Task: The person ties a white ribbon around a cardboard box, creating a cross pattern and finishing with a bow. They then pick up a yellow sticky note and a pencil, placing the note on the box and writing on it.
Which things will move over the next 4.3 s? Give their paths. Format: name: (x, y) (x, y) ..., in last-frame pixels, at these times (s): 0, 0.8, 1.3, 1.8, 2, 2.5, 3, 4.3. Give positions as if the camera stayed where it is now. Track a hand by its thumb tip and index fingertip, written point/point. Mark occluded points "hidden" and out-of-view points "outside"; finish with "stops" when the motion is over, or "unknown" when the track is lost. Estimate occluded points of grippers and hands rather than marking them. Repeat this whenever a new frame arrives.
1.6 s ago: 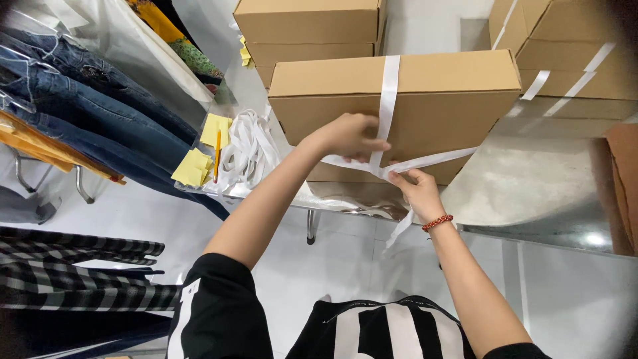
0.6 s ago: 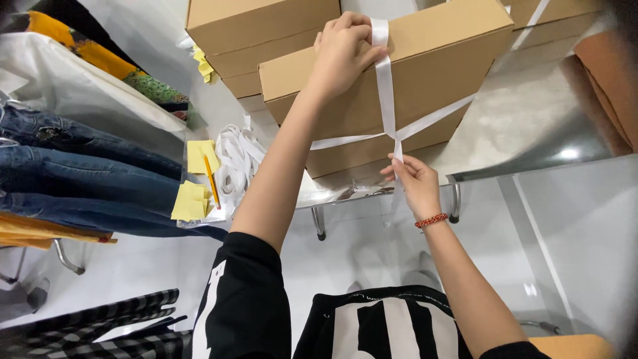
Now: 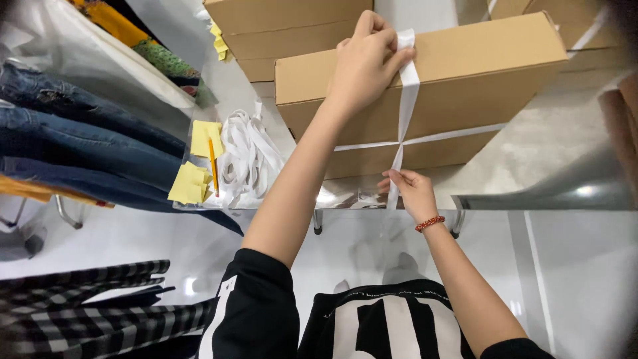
flat brown cardboard box: (414, 100) (411, 96) (414, 102) (414, 72) (424, 76) (399, 136) (422, 149) (417, 144)
white ribbon: (402, 142) (398, 135) (399, 144) (386, 133) (372, 151) (380, 179) (404, 117) (433, 145)
left hand: (409, 51)/(390, 61) (436, 92)/(408, 34) (428, 117)/(413, 52) (395, 103)/(382, 6) (362, 122)/(355, 18) (349, 188)/(348, 91) (399, 192)/(428, 152) (425, 216)/(426, 185)
right hand: (390, 170)/(383, 177) (386, 157)/(379, 165) (387, 165)/(381, 171) (400, 150)/(400, 151) (412, 124)/(409, 122) (449, 3)/outside outside (451, 253)/(451, 266)

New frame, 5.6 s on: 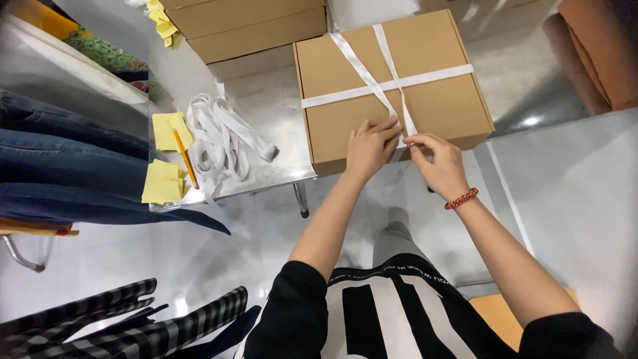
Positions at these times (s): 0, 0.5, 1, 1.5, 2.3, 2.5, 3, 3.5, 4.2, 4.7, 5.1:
white ribbon: (395, 85) (385, 85) (379, 87) (392, 80) (394, 86) (390, 89) (388, 86) (387, 86) (386, 92) (381, 90) (382, 86)
left hand: (397, 140)/(402, 131) (388, 115)/(377, 107) (389, 109)/(375, 102) (393, 107)/(379, 102) (391, 109)/(368, 97) (385, 108)/(368, 101) (384, 105)/(374, 103) (385, 105)/(374, 103) (379, 112)/(377, 112) (374, 111)/(375, 110) (401, 167)/(398, 159)
right hand: (414, 149)/(404, 141) (386, 70)/(379, 59) (334, 32)/(329, 33) outside (390, 31)/(378, 27) (389, 42)/(378, 20) (379, 35)/(369, 31) (381, 32)/(372, 32) (390, 59)/(381, 56) (407, 163)/(399, 160) (420, 205)/(408, 202)

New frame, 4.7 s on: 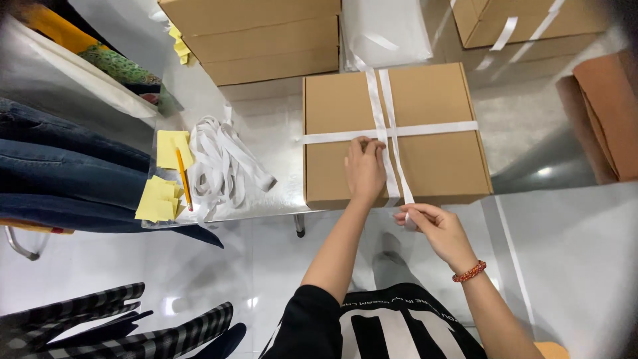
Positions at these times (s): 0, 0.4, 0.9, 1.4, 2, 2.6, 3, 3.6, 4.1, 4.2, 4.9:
white ribbon: (389, 132) (390, 129) (395, 135) (410, 156) (420, 193) (464, 240) (403, 155) (383, 138) stops
left hand: (381, 150)/(382, 149) (402, 212)/(400, 203) (418, 260)/(425, 255) (427, 350)/(431, 350) outside (419, 272)/(435, 259) (400, 142)/(413, 141) (412, 12)/(405, 3) (398, 136)/(386, 103) (397, 144)/(386, 110) (397, 152)/(389, 138)
right hand: (408, 211)/(400, 205) (417, 253)/(405, 248) (414, 311)/(403, 305) (438, 358)/(430, 339) outside outside outside (425, 133)/(421, 131) (405, 98)/(405, 95) (398, 107)/(398, 105) (393, 126)/(396, 131)

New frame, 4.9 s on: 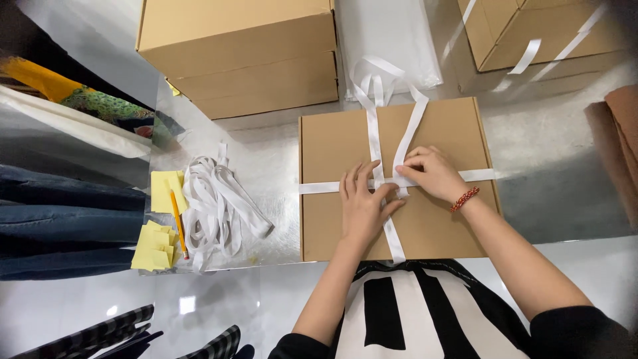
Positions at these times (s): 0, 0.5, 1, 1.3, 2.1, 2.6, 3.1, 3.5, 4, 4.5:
white ribbon: (389, 183) (391, 183) (413, 195) (415, 217) (410, 217) (398, 211) (398, 203) (404, 180) (411, 175) (399, 186)
left hand: (402, 202)/(394, 188) (401, 201)/(395, 201) (459, 274)/(458, 275) (464, 333)/(444, 312) outside/(410, 328) (398, 336)/(381, 303) (407, 250)/(388, 222) (405, 191)/(381, 174) (411, 175)/(408, 171) (365, 173)/(392, 183)
right hand: (398, 169)/(402, 173) (410, 181)/(403, 162) (442, 270)/(424, 246) (448, 337)/(438, 333) outside outside (435, 243)/(419, 229) (402, 162)/(392, 149) (406, 127)/(396, 118) (390, 183)/(375, 194)

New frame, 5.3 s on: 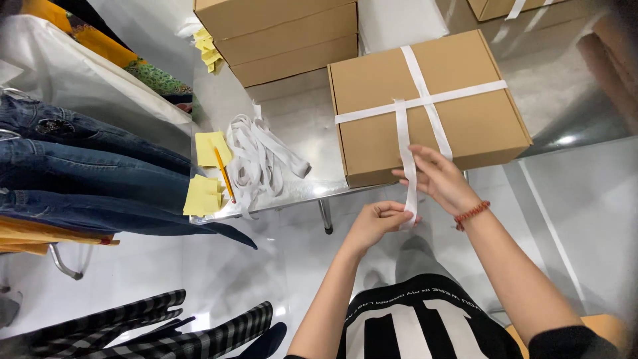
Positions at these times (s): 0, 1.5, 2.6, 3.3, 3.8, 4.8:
white ribbon: (423, 103) (410, 96) (417, 88) (418, 99) stops
left hand: (416, 216)/(414, 210) (399, 94)/(385, 84) outside (435, 112)/(419, 115) (427, 103)/(421, 112) (424, 100)/(422, 101)
right hand: (416, 159)/(410, 149) (409, 105)/(403, 105) (394, 46)/(409, 52) (389, 45)/(390, 50) (389, 42)/(395, 48) (393, 38)/(406, 44)

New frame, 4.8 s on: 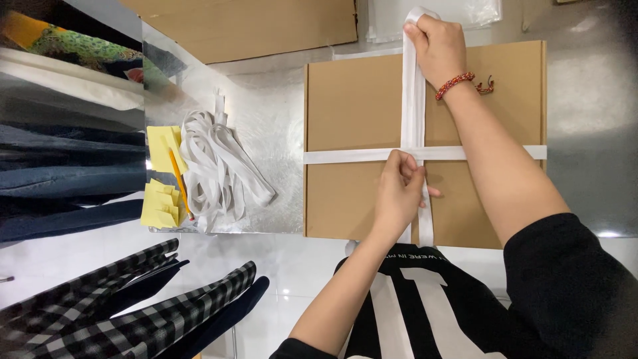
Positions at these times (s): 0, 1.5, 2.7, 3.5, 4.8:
white ribbon: (413, 154) (406, 152) (398, 158) (401, 165) (407, 165)
left hand: (419, 168)/(414, 172) (378, 163)/(394, 151) (373, 177)/(371, 174) (363, 167)/(349, 178) (398, 137)/(391, 152)
right hand: (409, 26)/(427, 42) (531, 207)/(565, 188) (448, 185)/(455, 182) (477, 167)/(481, 185) (446, 145)/(449, 168)

